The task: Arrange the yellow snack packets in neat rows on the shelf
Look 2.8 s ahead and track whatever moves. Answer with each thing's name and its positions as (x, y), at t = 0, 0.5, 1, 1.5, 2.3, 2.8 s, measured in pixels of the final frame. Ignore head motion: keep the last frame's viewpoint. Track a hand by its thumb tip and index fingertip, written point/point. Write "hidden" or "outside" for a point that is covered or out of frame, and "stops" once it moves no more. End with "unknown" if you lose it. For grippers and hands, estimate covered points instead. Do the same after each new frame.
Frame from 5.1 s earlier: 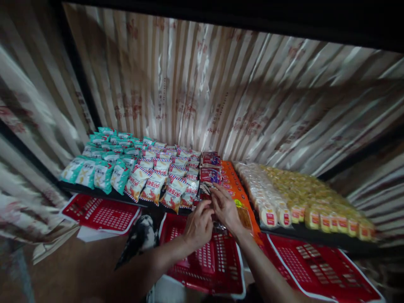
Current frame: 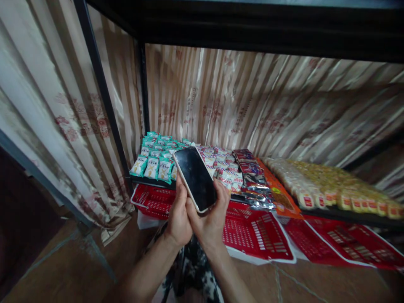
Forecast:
smartphone in a light case: (195, 178) (172, 193) (170, 206) (172, 210) (176, 216) (176, 216)
left hand: (184, 184)/(181, 171) (158, 194)/(173, 186) (158, 204)/(172, 201) (161, 208)/(176, 205) (162, 211)/(180, 206) (162, 213)/(176, 207)
right hand: (191, 198)/(215, 181) (178, 221)/(191, 196) (192, 220)/(186, 202) (198, 224)/(189, 207) (223, 230)/(205, 212) (193, 232)/(181, 210)

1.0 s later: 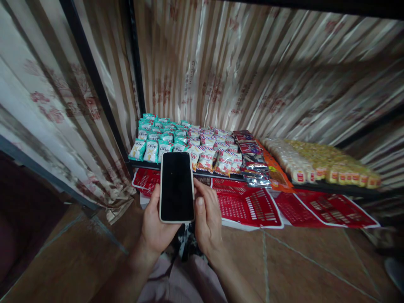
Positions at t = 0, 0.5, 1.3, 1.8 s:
smartphone in a light case: (177, 187) (179, 190) (183, 196) (182, 196)
left hand: (163, 185)/(179, 181) (167, 189)/(182, 185) (168, 192)/(186, 186) (168, 194)/(182, 187)
right hand: (200, 199)/(193, 182) (207, 202)/(196, 186) (233, 206)/(212, 190) (203, 210)/(189, 190)

